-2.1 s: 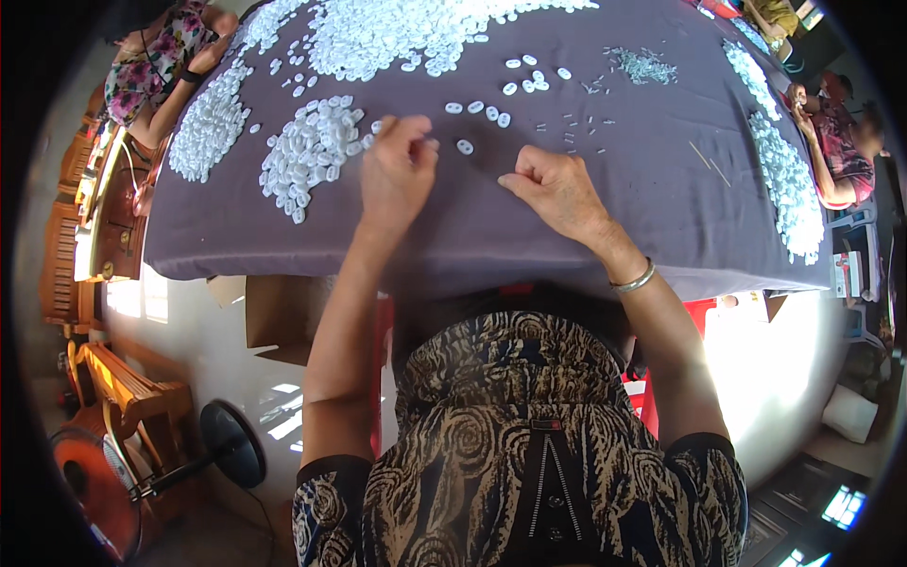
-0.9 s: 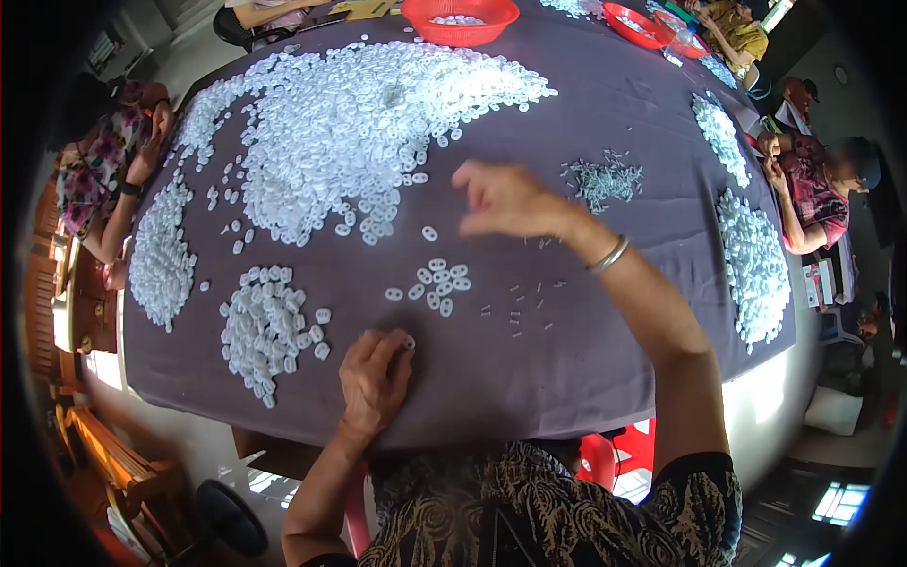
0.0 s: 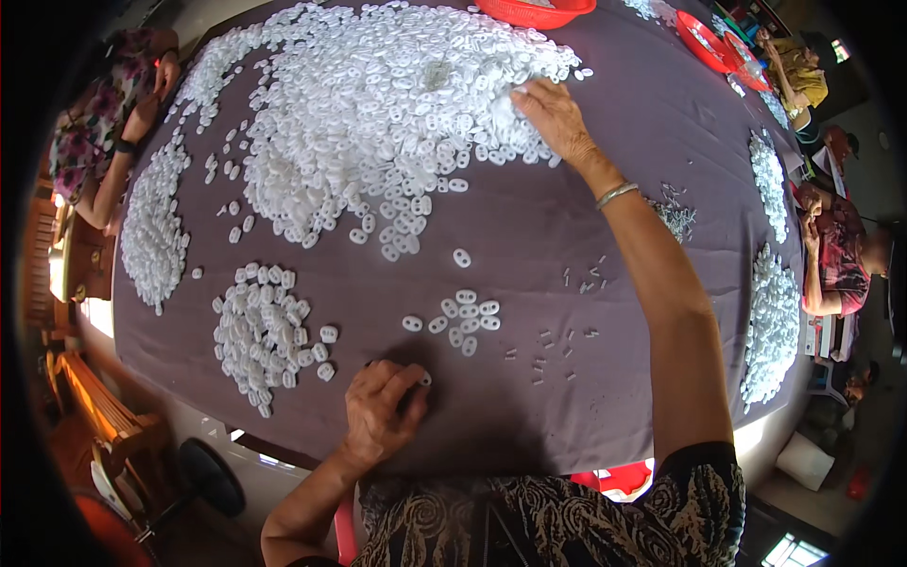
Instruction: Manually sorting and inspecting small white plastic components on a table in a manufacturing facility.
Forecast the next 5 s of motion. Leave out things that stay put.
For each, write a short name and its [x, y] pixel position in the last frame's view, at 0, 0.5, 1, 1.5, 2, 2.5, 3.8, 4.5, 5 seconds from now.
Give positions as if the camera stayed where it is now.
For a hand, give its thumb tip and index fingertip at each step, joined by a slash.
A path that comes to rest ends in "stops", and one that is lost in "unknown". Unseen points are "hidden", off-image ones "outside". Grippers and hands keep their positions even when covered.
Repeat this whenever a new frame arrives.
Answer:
bunch of white plastic pieces: [503, 113] [424, 236] [415, 336] [422, 439] stops
left hand: [416, 392]/[419, 374] [422, 376]/[420, 361] [423, 362]/[423, 352] [408, 343]/[409, 333] [410, 340]/[411, 330] [410, 342]/[412, 333] [407, 343]/[412, 334] [404, 347]/[418, 343] [403, 351]/[416, 344]
right hand: [513, 105]/[511, 90] [442, 210]/[435, 189] [410, 287]/[404, 253] [567, 263]/[562, 252] [523, 321]/[521, 314] [541, 315]/[544, 312] [462, 332]/[444, 318] [506, 360]/[504, 349] [502, 296]/[508, 284]

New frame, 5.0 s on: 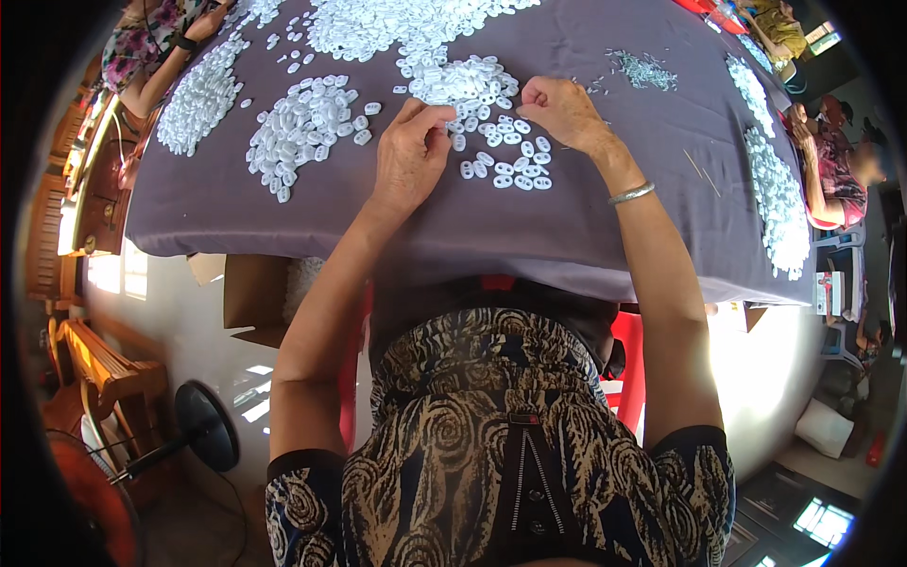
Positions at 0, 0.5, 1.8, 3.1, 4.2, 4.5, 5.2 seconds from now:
white oval plastic piece: hidden [507, 134] [485, 144] [501, 148] [501, 147] [501, 142] [512, 156]
left hand: [439, 131]/[452, 115] [507, 145]/[501, 113] [489, 144]/[477, 115] [497, 151]/[490, 119] [497, 149]/[484, 128] [494, 145]/[482, 118] [506, 159]/[499, 127]
right hand: [525, 109]/[529, 102] [521, 134]/[518, 132] [567, 144]/[571, 140] [500, 130]/[495, 133] [503, 130]/[505, 133] [530, 165]/[533, 161] [538, 148]/[541, 148]

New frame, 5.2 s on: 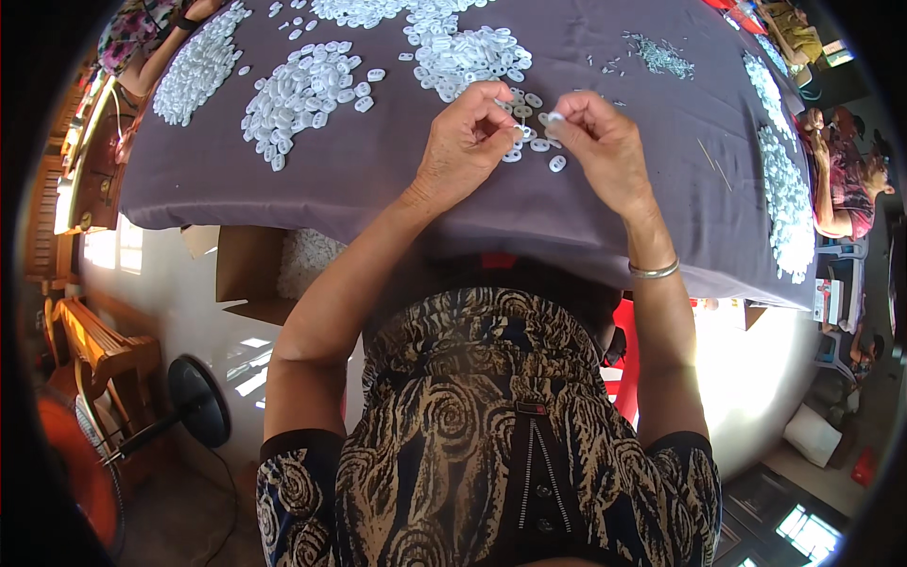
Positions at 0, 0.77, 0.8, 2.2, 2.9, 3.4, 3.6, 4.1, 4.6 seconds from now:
white oval plastic piece: [554, 119] [524, 118] [524, 119] [529, 132] hidden hidden hidden hidden hidden
left hand: [517, 134]/[510, 100] [519, 139]/[515, 102] [519, 140]/[514, 102] [521, 130]/[522, 110] [516, 145]/[541, 117] [455, 103]/[461, 88] [383, 89]/[382, 85] [434, 86]/[441, 69] [522, 133]/[524, 124]
right hand: [551, 125]/[554, 125] [533, 113]/[524, 110] [532, 113]/[524, 111] [521, 146]/[525, 116] [504, 163]/[530, 159] [565, 112]/[578, 111] [610, 104]/[612, 109] [556, 146]/[561, 138] [550, 136]/[547, 137]

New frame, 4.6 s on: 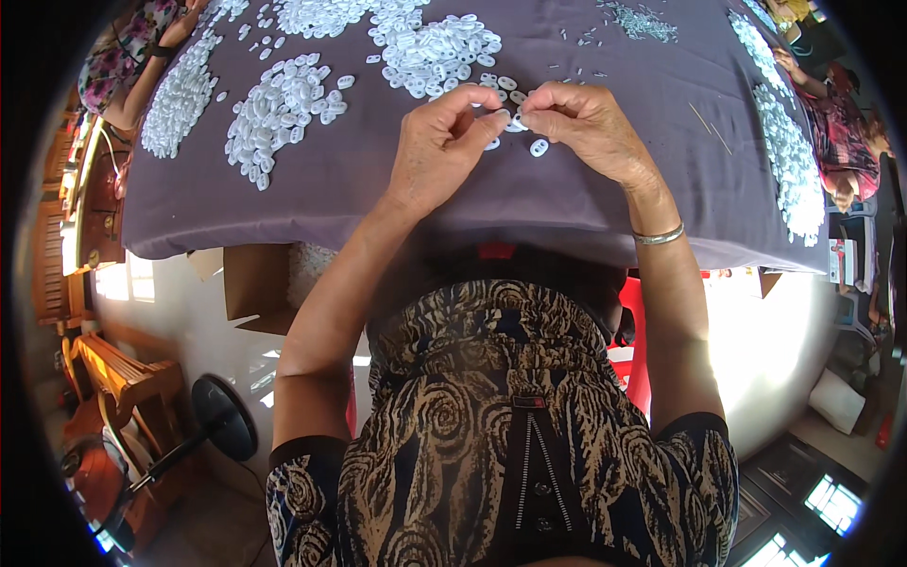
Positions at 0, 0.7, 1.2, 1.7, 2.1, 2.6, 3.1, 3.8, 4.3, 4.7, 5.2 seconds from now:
white oval plastic piece: [506, 115] [511, 126] [495, 123] [486, 112] [487, 108] [502, 116] [506, 122] [494, 119] stops
white oval plastic piece: [539, 146] [539, 146] [539, 146] [539, 146] [539, 146] [539, 146] [539, 146] [539, 146] [539, 146] [538, 146] [532, 128]
left hand: [495, 118]/[497, 109] [502, 126]/[503, 109] [493, 126]/[496, 111] [486, 118]/[486, 101] [488, 113]/[485, 89] [497, 117]/[491, 90] [500, 123]/[492, 96] [497, 120]/[486, 94] [494, 118]/[482, 90] [490, 114]/[477, 87] [496, 118]/[485, 92]
right hand: [525, 117]/[523, 118] [523, 108]/[516, 128] [505, 131]/[500, 130] [598, 94]/[600, 90] [589, 95]/[593, 92] [517, 92]/[508, 96] [506, 97]/[502, 108] [496, 103]/[501, 112] [553, 107]/[553, 108] [541, 151]/[539, 138] [531, 137]/[535, 132]

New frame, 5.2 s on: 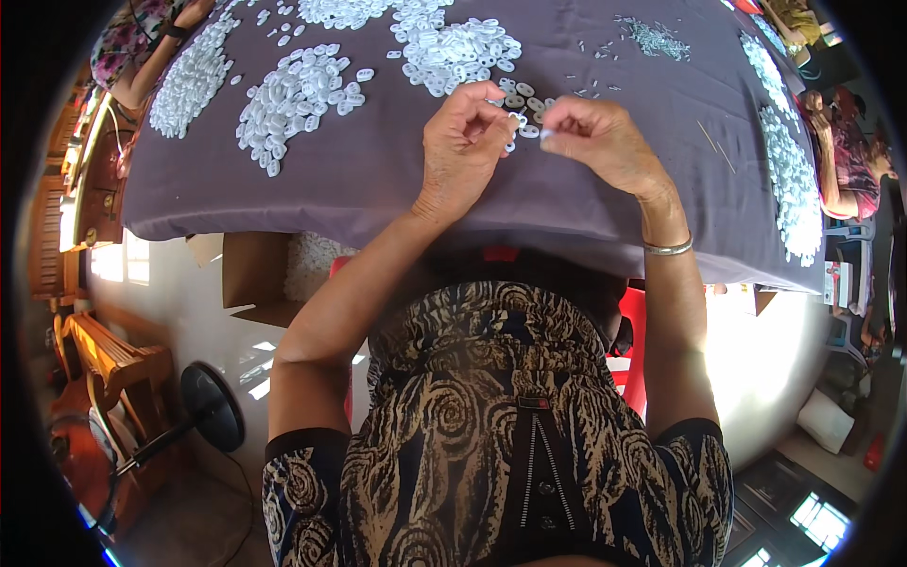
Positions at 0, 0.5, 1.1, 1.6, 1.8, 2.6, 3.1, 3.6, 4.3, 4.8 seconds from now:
white oval plastic piece: [547, 135] [532, 102] [518, 112] [527, 114] [530, 115] hidden hidden hidden hidden hidden
left hand: [514, 123]/[504, 96] [518, 124]/[508, 98] [515, 124]/[506, 97] [513, 123]/[511, 98] [516, 119]/[512, 97] [518, 130]/[515, 100] [505, 136]/[502, 110] [442, 87]/[447, 80] [425, 72]/[420, 76] [447, 68]/[446, 109]
right hand: [546, 143]/[549, 139] [535, 97]/[527, 97] [525, 111]/[520, 106] [526, 131]/[526, 105] [527, 132]/[526, 103] [508, 150]/[535, 138] [494, 156]/[523, 149] [555, 104]/[576, 105] [550, 118]/[548, 108] [539, 138]/[537, 123]

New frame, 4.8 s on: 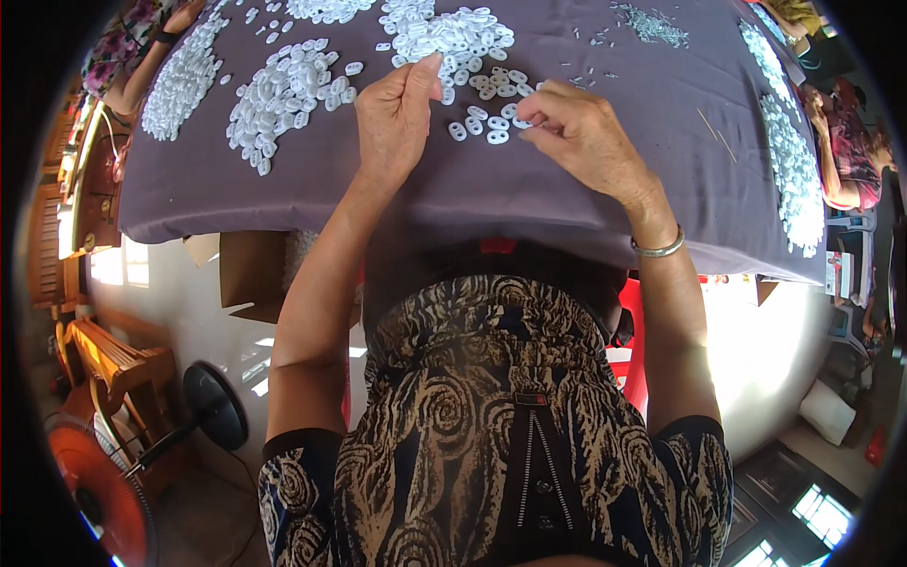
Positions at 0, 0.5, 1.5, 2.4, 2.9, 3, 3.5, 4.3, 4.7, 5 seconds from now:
white oval plastic piece: [497, 137] [505, 142] [531, 142] stops
left hand: [438, 58]/[439, 100] [450, 69]/[443, 98] [429, 71]/[430, 72] [438, 77]/[433, 70] [497, 116]/[492, 77] [492, 116]/[486, 77] [491, 113]/[486, 78] stops
right hand: [535, 128]/[533, 113] [513, 147]/[512, 130] [524, 78]/[520, 72] [503, 78]/[510, 73] [498, 104]/[496, 102] [494, 108]/[492, 105] [558, 77]/[556, 76] [568, 83]/[563, 79] [502, 81]/[496, 85] [500, 85]/[494, 87]

